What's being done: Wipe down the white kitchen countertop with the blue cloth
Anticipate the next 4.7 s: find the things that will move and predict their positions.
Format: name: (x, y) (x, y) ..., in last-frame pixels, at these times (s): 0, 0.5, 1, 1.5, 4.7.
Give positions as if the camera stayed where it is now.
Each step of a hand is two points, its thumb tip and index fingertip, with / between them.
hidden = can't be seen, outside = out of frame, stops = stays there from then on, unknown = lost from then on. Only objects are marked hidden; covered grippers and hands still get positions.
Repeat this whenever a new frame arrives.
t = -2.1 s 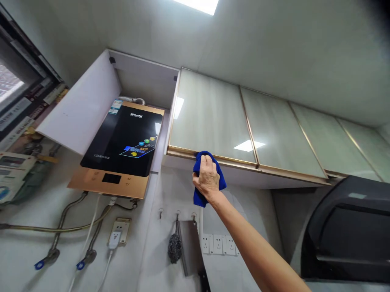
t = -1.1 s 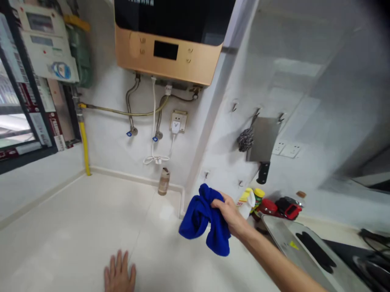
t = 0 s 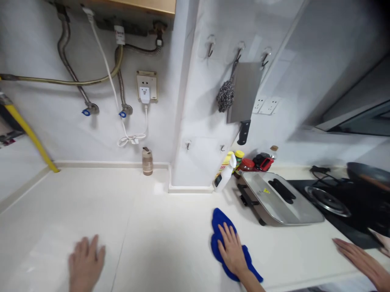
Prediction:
blue cloth: (230, 247) (211, 217) (155, 206) (160, 192) (178, 241)
right hand: (219, 241)/(219, 226) (201, 210)/(208, 202) (142, 205)/(147, 191) (153, 182)/(157, 174) outside

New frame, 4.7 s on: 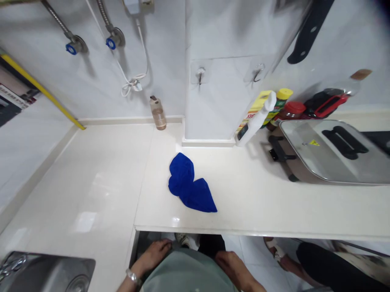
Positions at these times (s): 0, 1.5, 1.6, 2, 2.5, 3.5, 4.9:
blue cloth: (188, 186) (185, 184) (186, 184) (190, 186) (175, 162) (177, 162) (205, 168)
right hand: (216, 258)/(222, 266) (192, 197)/(190, 184) (180, 188)/(179, 174) (179, 189)/(176, 176) (161, 158)/(164, 147) (162, 158)/(165, 149) (190, 156)/(198, 149)

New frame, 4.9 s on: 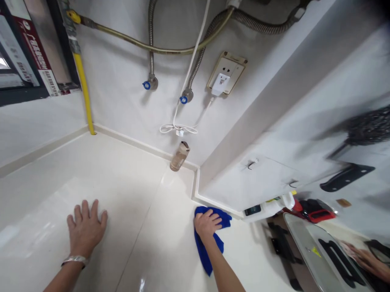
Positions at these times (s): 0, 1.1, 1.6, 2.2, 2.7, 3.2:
blue cloth: (209, 233) (230, 276) (241, 248) (211, 257) (161, 208) (156, 177)
right hand: (201, 214)/(209, 208) (221, 268)/(222, 261) (254, 253)/(249, 247) (201, 257)/(206, 240) (152, 216)/(156, 199) (151, 179)/(152, 170)

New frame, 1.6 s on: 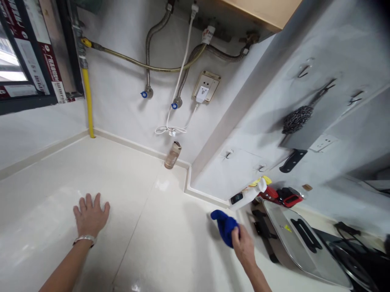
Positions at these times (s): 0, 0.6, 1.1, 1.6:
blue cloth: (226, 226) (202, 238) (158, 200) (152, 174)
right hand: (235, 228)/(233, 226) (193, 240)/(198, 225) (149, 207)/(152, 193) (148, 176)/(149, 168)

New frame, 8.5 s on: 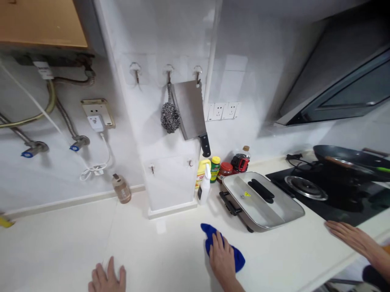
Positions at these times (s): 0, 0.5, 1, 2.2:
blue cloth: (222, 247) (202, 233) (151, 236) (219, 232)
right hand: (214, 246)/(213, 235) (193, 232)/(195, 221) (137, 247)/(139, 232) (215, 238)/(212, 227)

